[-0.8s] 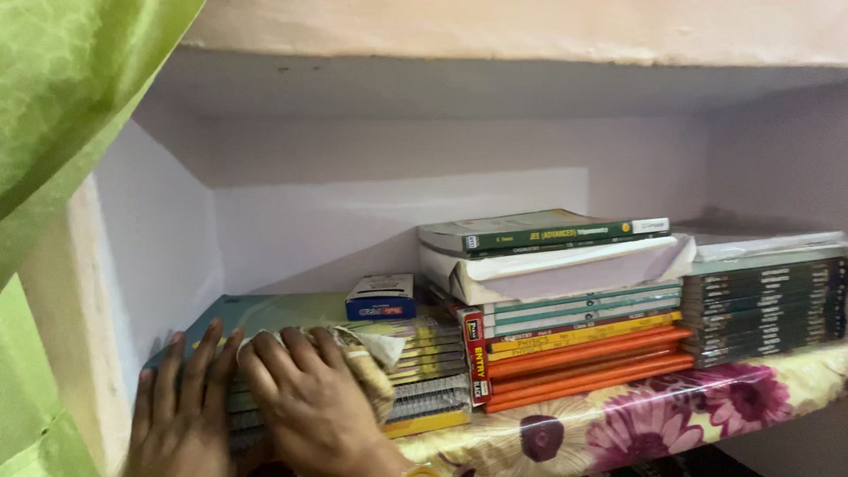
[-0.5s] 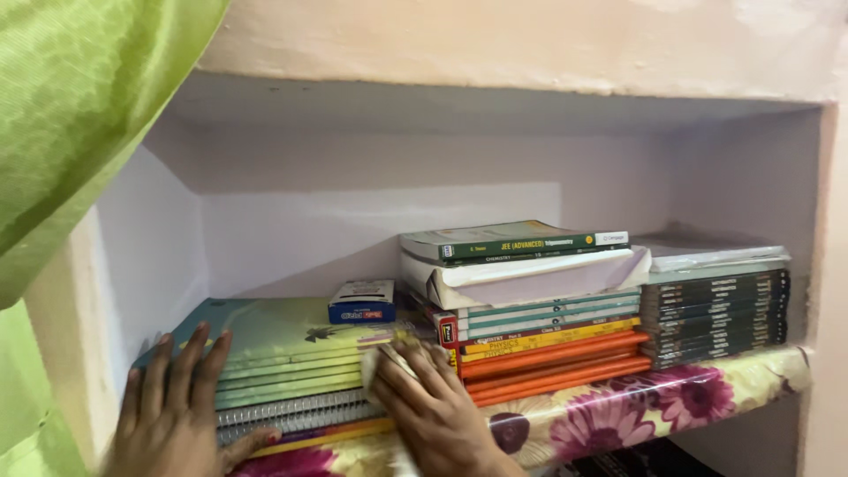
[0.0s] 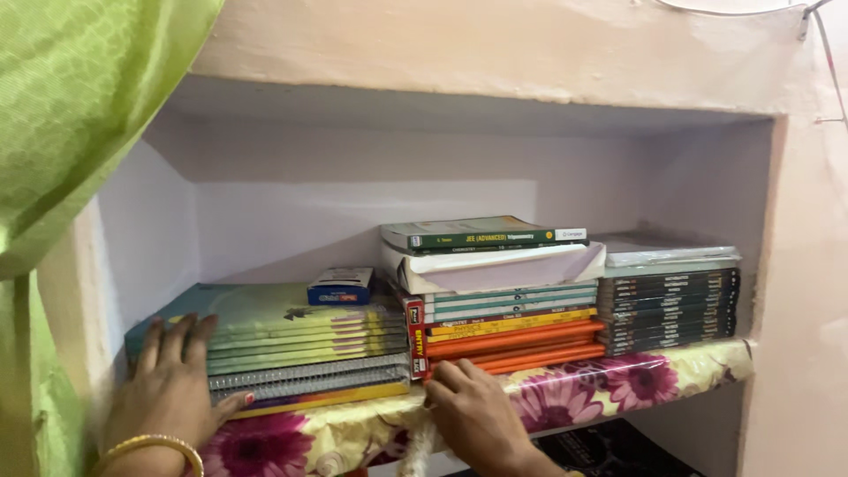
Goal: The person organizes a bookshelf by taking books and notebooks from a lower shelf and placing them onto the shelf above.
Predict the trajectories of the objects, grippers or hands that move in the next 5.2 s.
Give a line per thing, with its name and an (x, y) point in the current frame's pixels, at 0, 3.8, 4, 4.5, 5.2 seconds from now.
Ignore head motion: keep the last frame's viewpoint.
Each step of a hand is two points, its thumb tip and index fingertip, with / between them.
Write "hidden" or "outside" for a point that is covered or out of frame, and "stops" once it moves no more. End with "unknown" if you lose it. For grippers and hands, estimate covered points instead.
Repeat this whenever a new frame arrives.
beige patterned dusting cloth: (420, 444) hidden hidden outside outside
left hand: (252, 398)/(203, 315) (313, 473)/outside outside outside outside
right hand: (435, 408)/(433, 399) outside/(408, 475) outside outside outside

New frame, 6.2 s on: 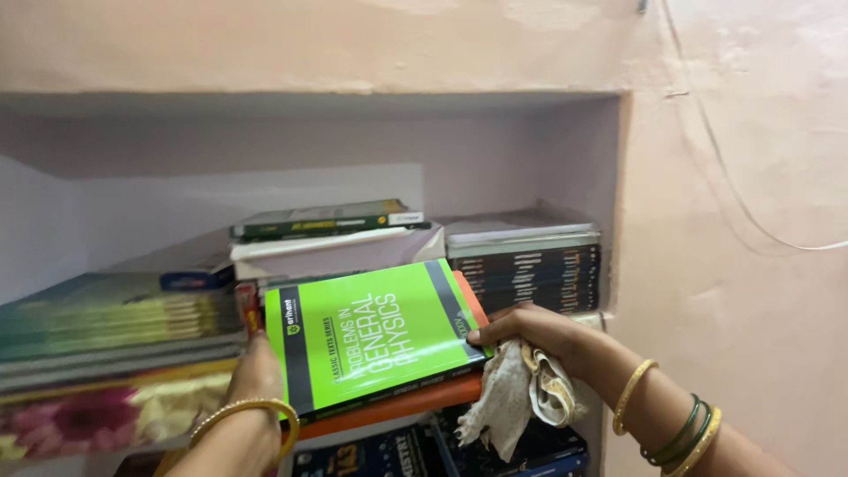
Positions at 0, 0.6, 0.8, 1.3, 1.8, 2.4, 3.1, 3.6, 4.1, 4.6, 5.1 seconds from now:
beige patterned dusting cloth: (519, 394) (591, 326) (599, 303) (589, 250) (573, 271) (548, 267) (516, 257) (486, 255) (496, 227) (504, 223) (536, 233)
green General Physics book: (375, 337) (468, 274) (486, 248) (496, 198) (491, 220) (485, 214) (465, 216) (506, 214) (470, 212) stops
orange covered book: (404, 400) (483, 325) (504, 295) (505, 238) (504, 238) (499, 230) (483, 236) (541, 227) (522, 227) (502, 227) (481, 227)
left hand: (255, 340)/(264, 362) (398, 262)/(387, 283) (431, 231)/(414, 251) (451, 187)/(431, 203) (481, 202)/(459, 212) (480, 210)/(463, 207) (481, 227)/(461, 219) (460, 220)/(443, 214) (463, 214)/(448, 213) (481, 228)/(456, 215) (481, 253)/(457, 221)
right hand: (472, 338)/(472, 351) (556, 275)/(547, 287) (570, 250)/(556, 259) (571, 203)/(564, 215) (534, 229)/(535, 215) (526, 215)/(526, 213) (494, 223)/(499, 214) (447, 215)/(439, 215) (491, 218)/(498, 211) (500, 223)/(500, 221) (501, 222)/(511, 220)

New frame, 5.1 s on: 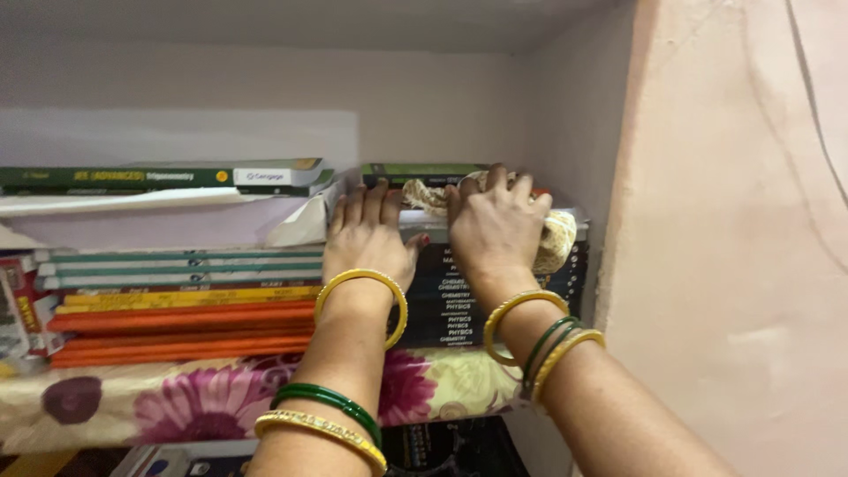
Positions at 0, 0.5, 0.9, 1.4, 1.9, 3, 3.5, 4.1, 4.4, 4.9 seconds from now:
beige patterned dusting cloth: (510, 212) (458, 208) (438, 236) outside hidden hidden hidden hidden hidden hidden
dark patterned book with yellow band: hidden (17, 471) (17, 471) (17, 471) (17, 471) (61, 457) (54, 465) (102, 453) (115, 461) (99, 455)
left hand: (423, 235)/(391, 184) (409, 274)/(384, 207) (267, 343)/(282, 301) outside/(1, 400) outside outside outside (42, 444)/(18, 431) outside/(33, 474) outside
right hand: (450, 189)/(476, 190) (457, 218)/(470, 215) (450, 240)/(454, 231) (141, 440)/(182, 399) outside (97, 476)/(110, 468) outside/(110, 472) (205, 473)/(205, 467) outside/(210, 476) (185, 447)/(195, 463)

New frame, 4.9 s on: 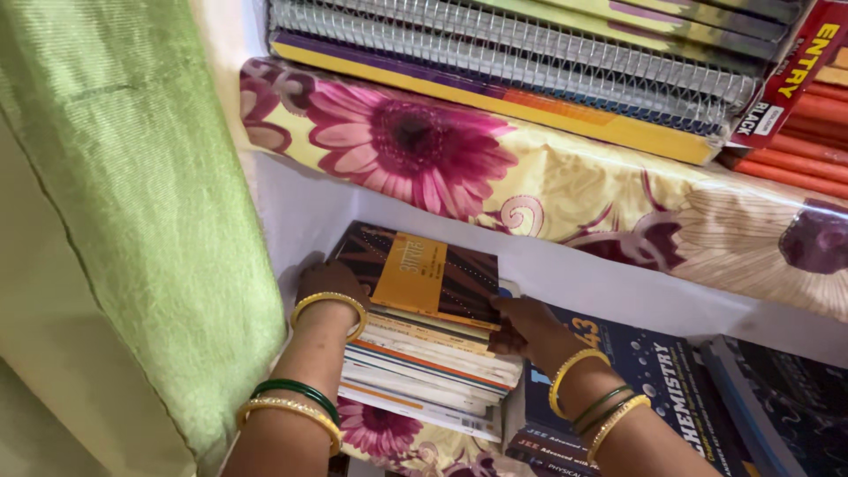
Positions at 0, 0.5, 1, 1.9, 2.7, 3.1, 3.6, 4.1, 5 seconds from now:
dark patterned book with yellow band: (413, 274) (425, 283) (415, 305) (455, 457) hidden hidden outside outside outside
left hand: (367, 289)/(337, 281) (366, 292)/(339, 267) (351, 312)/(337, 304) outside/(219, 474) unknown
right hand: (493, 296)/(494, 313) (488, 307)/(513, 325) (492, 323)/(493, 321) outside/(661, 456) unknown

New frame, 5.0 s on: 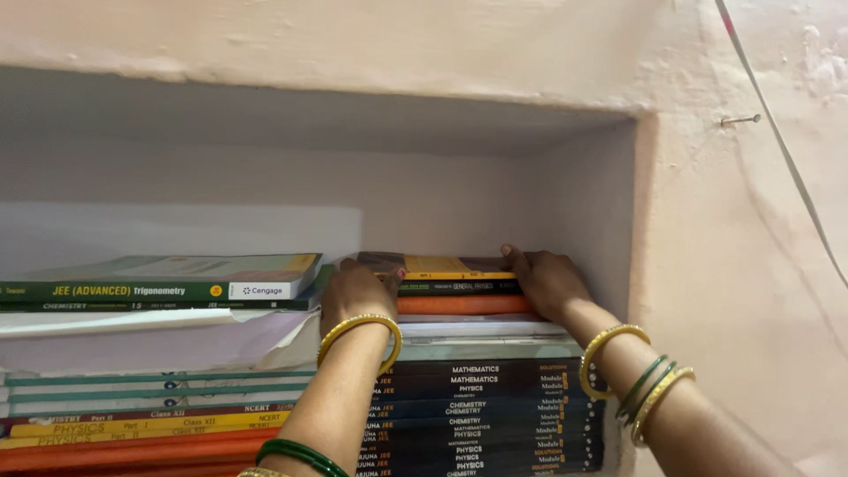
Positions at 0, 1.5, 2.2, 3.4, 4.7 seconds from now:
green General Physics book: (450, 286) (450, 286) (451, 268) (253, 174) (149, 263)
dark patterned book with yellow band: (437, 266) (434, 262) (459, 240) (436, 289) (436, 289)
left hand: (407, 272)/(360, 287) (399, 279)/(349, 268) (401, 282)/(354, 230) (214, 205)/(240, 169) (218, 261)/(212, 266)
right hand: (506, 248)/(510, 276) (507, 276)/(526, 256) (517, 251)/(537, 249) (390, 280)/(419, 207) (330, 279)/(358, 242)

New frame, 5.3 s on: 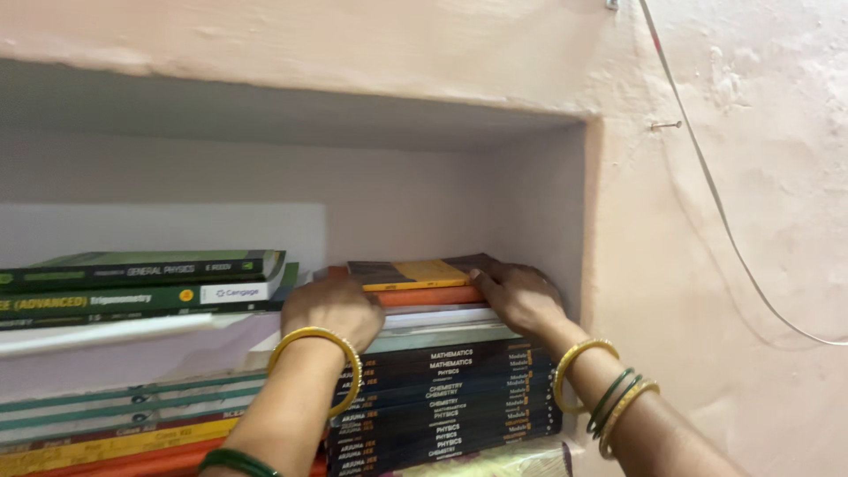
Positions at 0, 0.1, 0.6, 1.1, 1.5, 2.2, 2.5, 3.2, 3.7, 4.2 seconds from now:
left hand: (367, 295)/(355, 305) (370, 296)/(356, 300) (378, 298)/(362, 283) (382, 289)/(381, 259) (383, 293)/(360, 298) (392, 288)/(364, 284) (398, 305)/(358, 272) outside outside outside
right hand: (472, 273)/(479, 274) (480, 275)/(488, 268) (503, 274)/(502, 276) (446, 276)/(456, 277) (452, 272)/(458, 267) (448, 274)/(454, 275) (457, 274)/(468, 263) (338, 410)/(376, 336) outside outside

